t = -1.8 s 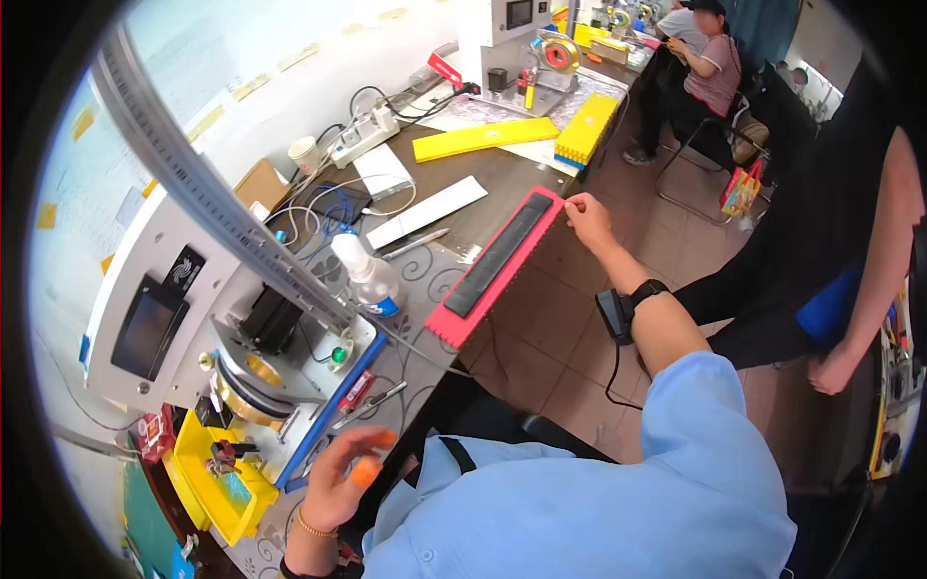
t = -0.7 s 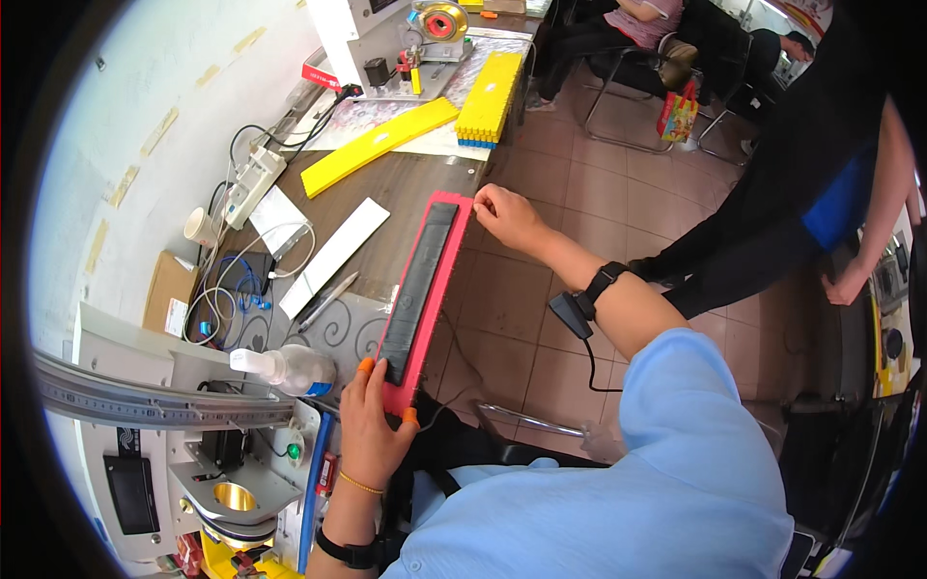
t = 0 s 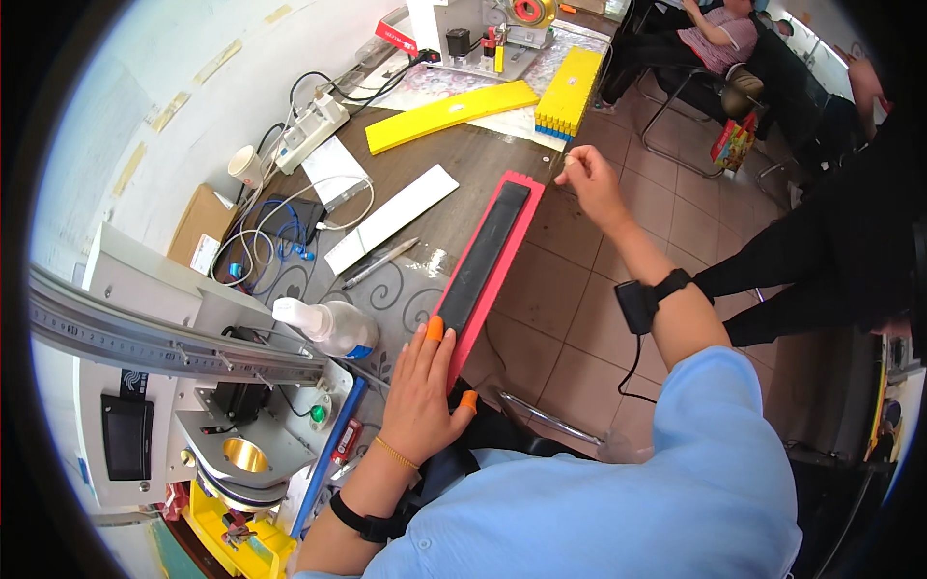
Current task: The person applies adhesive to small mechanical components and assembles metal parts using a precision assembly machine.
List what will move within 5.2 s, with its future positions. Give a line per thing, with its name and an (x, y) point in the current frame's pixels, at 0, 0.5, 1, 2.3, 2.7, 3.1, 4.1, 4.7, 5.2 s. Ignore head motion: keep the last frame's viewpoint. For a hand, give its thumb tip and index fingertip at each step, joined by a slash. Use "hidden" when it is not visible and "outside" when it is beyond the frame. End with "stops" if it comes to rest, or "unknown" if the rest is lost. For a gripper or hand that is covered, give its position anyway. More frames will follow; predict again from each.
left hand: (468, 401)/(450, 332) (471, 388)/(451, 328) (463, 452)/(441, 400) (265, 351)/(278, 331) (285, 368)/(300, 352) (326, 393)/(337, 381) (344, 489)/(354, 483) (252, 443)/(251, 416) (264, 420)/(264, 399)
right hand: (566, 162)/(565, 166) (713, 306)/(717, 301) unknown

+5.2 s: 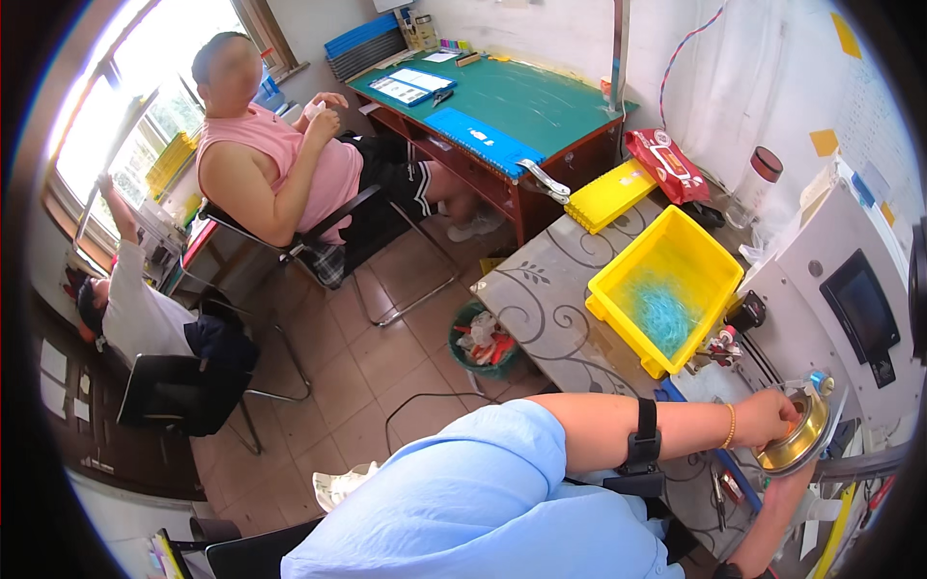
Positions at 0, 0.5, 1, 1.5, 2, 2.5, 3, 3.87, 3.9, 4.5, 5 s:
left hand: (786, 433)/(794, 436) (758, 442)/(764, 434) (720, 393)/(728, 384) (680, 354)/(683, 350) (564, 230)/(548, 192) (342, 182)/(312, 163) (484, 332)/(492, 316) (587, 372)/(642, 356) (590, 372)/(644, 357) (517, 335)/(626, 291) (627, 397)/(646, 364)
right hand: (813, 431)/(806, 417) (760, 520)/(783, 495) (753, 403)/(759, 403) (746, 371)/(753, 377) (747, 389)/(767, 358) (722, 434)/(739, 406) (651, 420)/(661, 369) (624, 419)/(610, 369) (630, 414)/(620, 364) (721, 415)/(687, 344) (670, 422)/(673, 393)

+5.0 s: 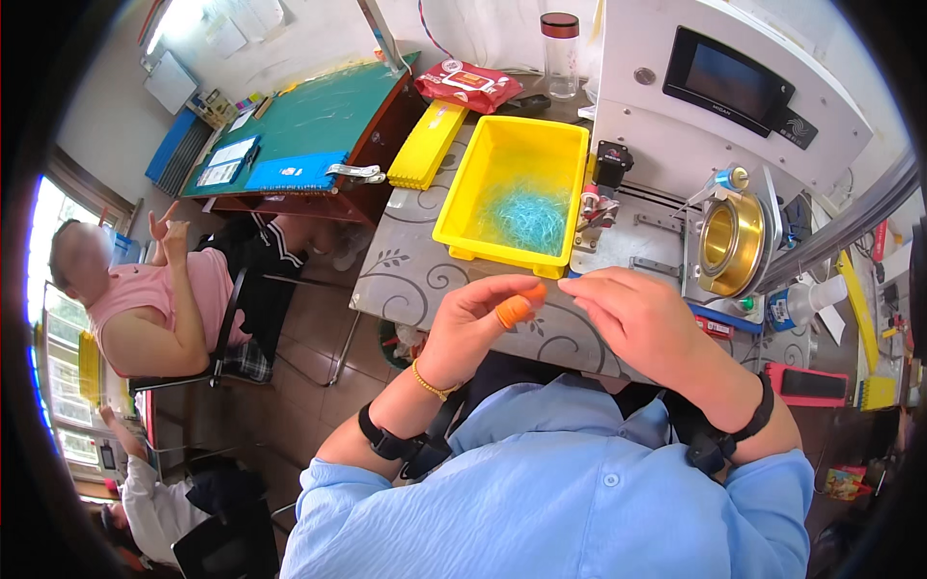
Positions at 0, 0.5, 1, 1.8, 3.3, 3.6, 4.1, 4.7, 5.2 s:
left hand: (527, 315)/(530, 273) (552, 332)/(568, 322) (506, 346)/(525, 337) (500, 294)/(505, 285) (365, 186)/(460, 144) (585, 254)/(617, 249) (669, 257)/(683, 244) (685, 269)/(687, 256) (654, 235)/(677, 233)
right hand: (590, 313)/(571, 285) (578, 387)/(540, 363) (668, 516)/(651, 501) (646, 536)/(592, 532) (656, 357)/(643, 346) (692, 309)/(683, 292) (728, 203)/(720, 162) (725, 208)/(719, 171) (725, 180)/(728, 179)

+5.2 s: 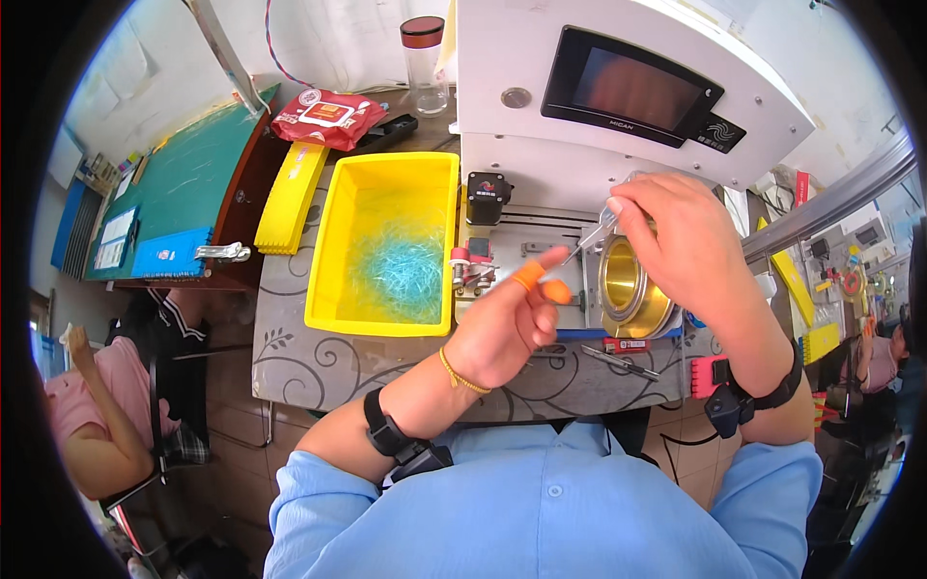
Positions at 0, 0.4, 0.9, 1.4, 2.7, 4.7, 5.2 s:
left hand: (542, 273)/(570, 260) (558, 274)/(573, 277) (572, 299)/(591, 284) (568, 275)/(572, 269) (456, 288)/(475, 287) (439, 301)/(444, 295) (413, 290)/(421, 272)
right hand: (623, 205)/(628, 199) (559, 266)/(556, 238) (607, 292)/(615, 287) (608, 307)/(615, 264) (613, 382)/(609, 374) (618, 385)/(615, 379) (602, 385)/(607, 378)

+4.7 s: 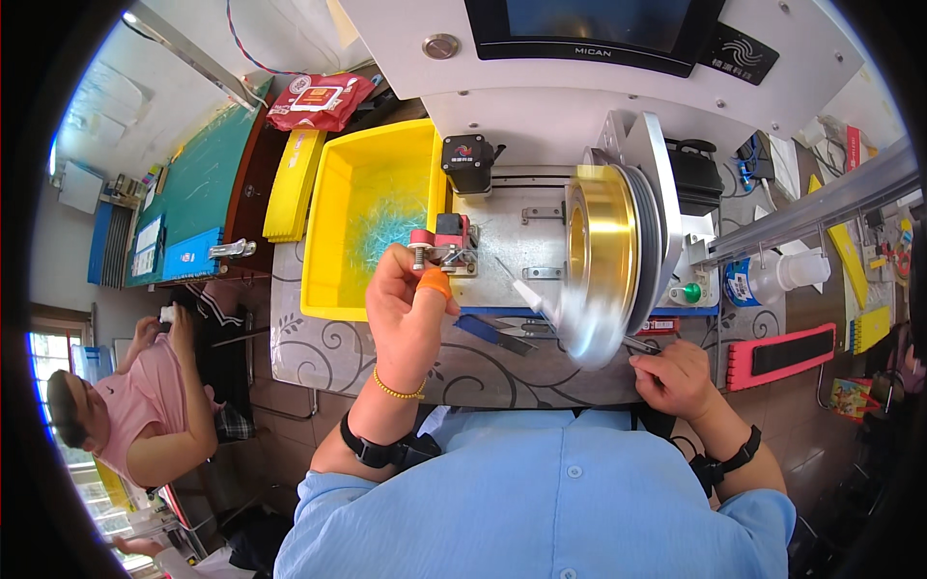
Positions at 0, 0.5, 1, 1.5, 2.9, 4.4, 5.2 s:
small translucent white glue bottle: (802, 271) (802, 271) (802, 271) (802, 271) (808, 264) (596, 128) (586, 180)
left hand: (427, 281)/(429, 275) (400, 271)/(409, 251) (373, 256)/(379, 227) (376, 265)/(380, 240) (431, 262)/(441, 261) (482, 296)/(474, 290) (486, 301)/(475, 288)
right hand: (644, 369)/(640, 363) (624, 369)/(628, 363) (615, 371)/(620, 368) (620, 373)/(623, 369) (807, 269)/(809, 260) (558, 139)/(567, 91) (554, 209)/(582, 130)

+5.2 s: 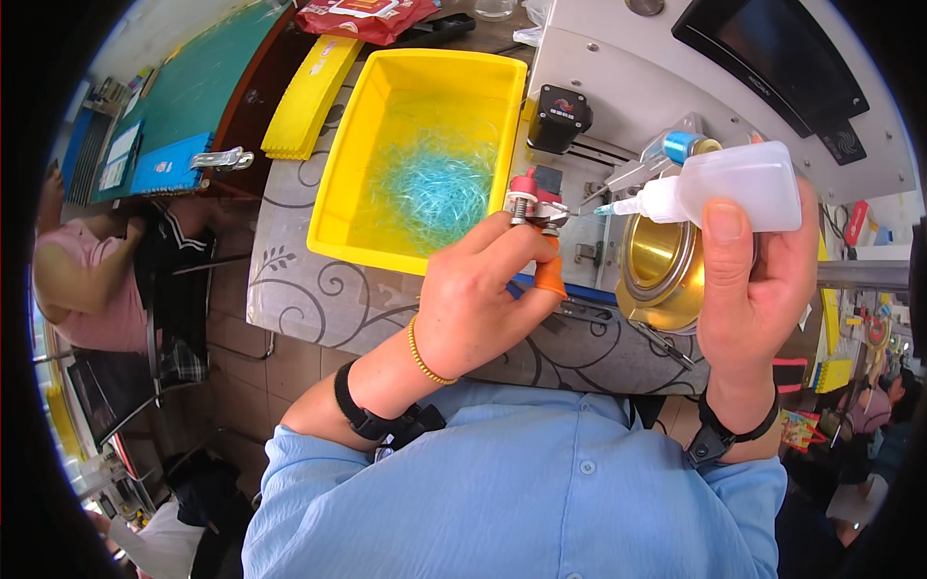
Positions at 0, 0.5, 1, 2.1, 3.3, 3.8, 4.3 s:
small translucent white glue bottle: (720, 191) (738, 194) (735, 194) (812, 312) stops
black-handled thread snips: (584, 312) (584, 312) (584, 312) (584, 312) (630, 344) (613, 235) (607, 226)
left hand: (544, 273)/(544, 258) (544, 269)/(542, 257) (541, 267)/(538, 257) (505, 248)/(504, 243) (605, 197)/(605, 192) (581, 161)/(576, 153) (591, 161)/(586, 166)
right hand: (721, 216)/(738, 149) (739, 217)/(743, 165) (736, 212)/(741, 163) (669, 376)/(679, 359) (623, 349)/(626, 340) (610, 264)/(632, 240) (611, 250)/(628, 235)

